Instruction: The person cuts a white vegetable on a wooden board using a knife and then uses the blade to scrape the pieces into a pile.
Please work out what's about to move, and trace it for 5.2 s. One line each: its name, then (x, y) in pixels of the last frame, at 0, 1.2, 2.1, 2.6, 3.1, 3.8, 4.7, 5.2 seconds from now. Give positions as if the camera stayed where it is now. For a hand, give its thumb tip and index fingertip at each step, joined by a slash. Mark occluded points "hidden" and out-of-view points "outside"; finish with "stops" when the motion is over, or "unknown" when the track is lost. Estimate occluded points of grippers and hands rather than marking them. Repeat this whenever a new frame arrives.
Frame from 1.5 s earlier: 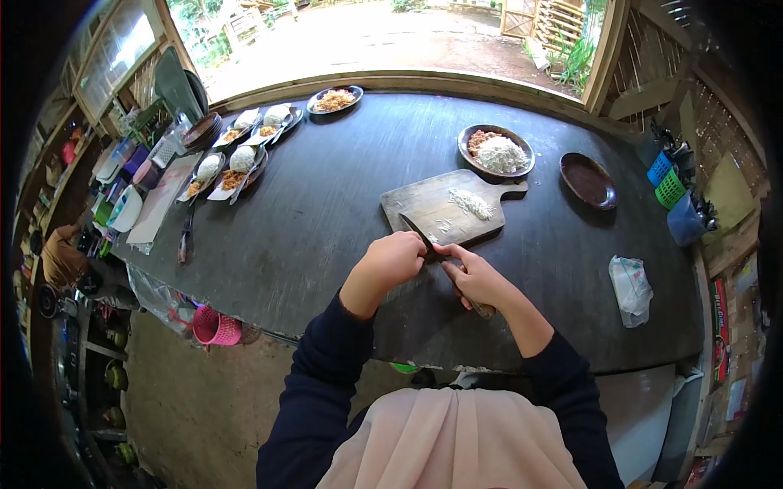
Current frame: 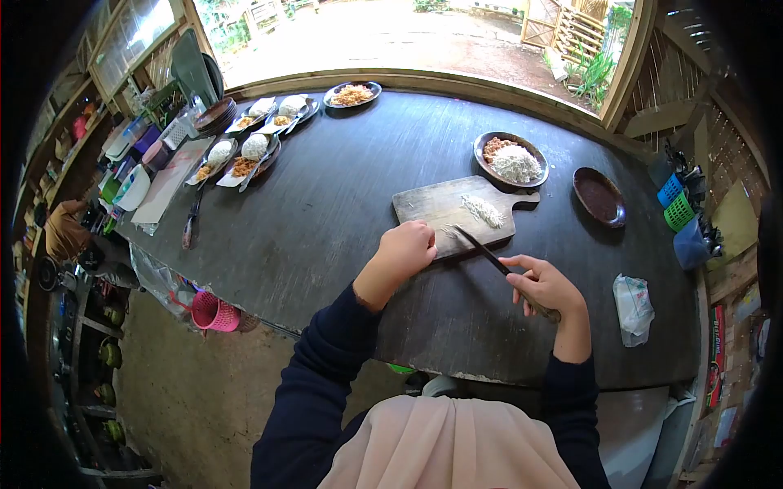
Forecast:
dark-bladed kitchen knife: (502, 268) (498, 269) (499, 255) (511, 254) (485, 266) stops
left hand: (432, 249)/(426, 248) (437, 243)/(431, 239) (441, 242)/(434, 239) (443, 238)/(441, 233) (435, 249)/(444, 240) stops
right hand: (508, 280)/(500, 264) (507, 274)/(495, 264) (510, 257)/(501, 245) (521, 264)/(512, 252) (499, 288)/(489, 268) (501, 292)/(493, 272) (494, 280)/(491, 278) (500, 280)/(494, 280)

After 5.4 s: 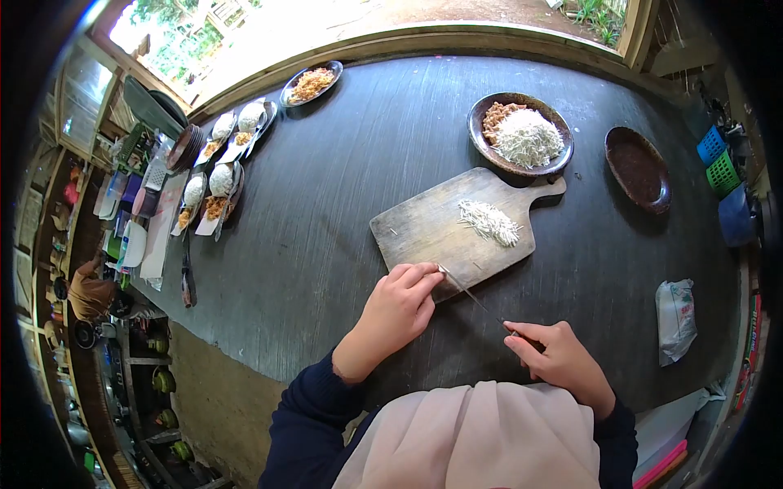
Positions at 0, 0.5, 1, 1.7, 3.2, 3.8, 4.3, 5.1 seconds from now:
dark-bladed kitchen knife: (495, 319) (495, 321) (493, 322) (494, 312) (487, 301) (492, 310) stops
right hand: (511, 341)/(508, 330) (507, 344)/(509, 328) (505, 341)/(507, 325) (506, 335)/(503, 314) (506, 334)/(498, 308) (509, 343)/(502, 317) (507, 349)/(501, 325) (512, 341)/(506, 322)

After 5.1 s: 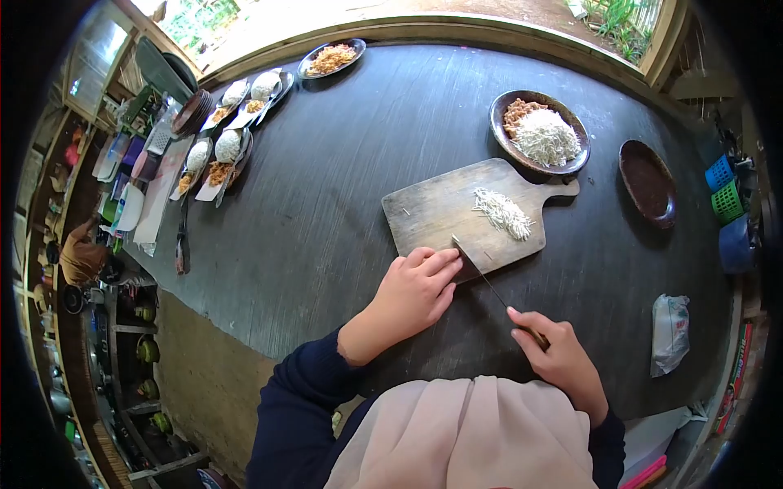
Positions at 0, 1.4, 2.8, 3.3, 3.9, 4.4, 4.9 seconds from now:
right hand: (517, 334)/(513, 315) (517, 350)/(512, 326) (520, 344)/(515, 323) (521, 339)/(514, 320) (511, 337)/(505, 316) (514, 341)/(509, 320) (506, 328)/(502, 306)

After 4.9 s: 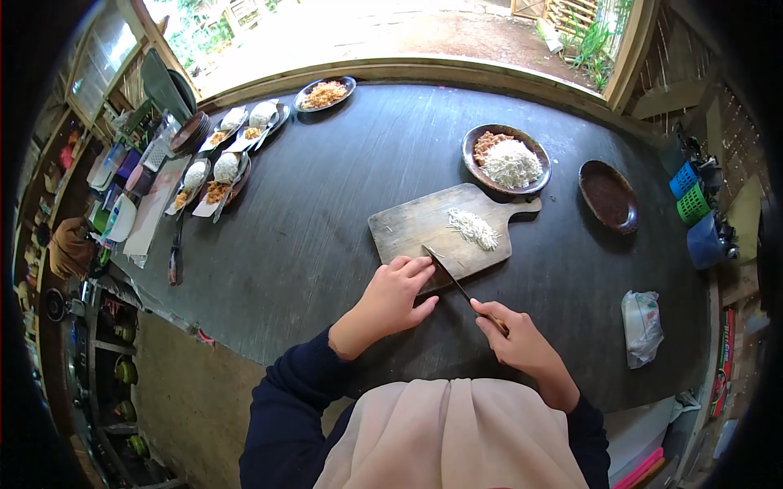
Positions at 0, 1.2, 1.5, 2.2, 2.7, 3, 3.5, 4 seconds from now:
dark-bladed kitchen knife: (470, 300) (457, 286) (462, 286) (449, 281) (468, 298) stops
right hand: (480, 323)/(475, 305) (466, 305)/(460, 282) (469, 303)/(463, 277) (462, 303)/(453, 280) (484, 322)/(473, 297) (483, 327)/(473, 302) (486, 329)/(474, 306) (482, 324)/(470, 303)

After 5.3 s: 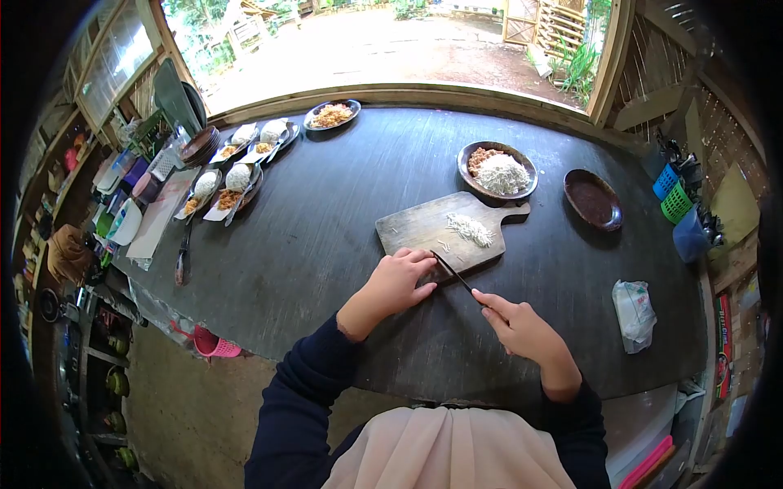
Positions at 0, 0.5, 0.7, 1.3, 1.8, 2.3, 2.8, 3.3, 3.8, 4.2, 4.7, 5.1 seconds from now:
right hand: (486, 313)/(477, 294) (489, 313)/(477, 293) (490, 313)/(478, 294) (488, 311)/(478, 293) (501, 318)/(488, 300) (489, 313)/(478, 295) (487, 314)/(478, 299) (488, 314)/(477, 297) (484, 311)/(475, 295) (492, 312)/(481, 298) (501, 318)/(490, 303) (493, 314)/(484, 298)

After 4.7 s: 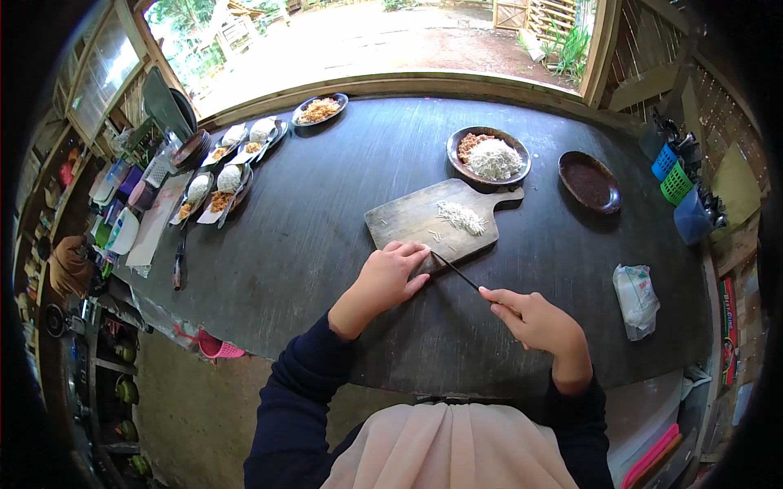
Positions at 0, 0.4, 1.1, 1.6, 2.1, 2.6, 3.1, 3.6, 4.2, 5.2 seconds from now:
right hand: (494, 309)/(483, 293) (486, 305)/(477, 288) (482, 303)/(472, 285) (483, 299)/(471, 282) (492, 305)/(479, 289) (485, 304)/(474, 287) stops

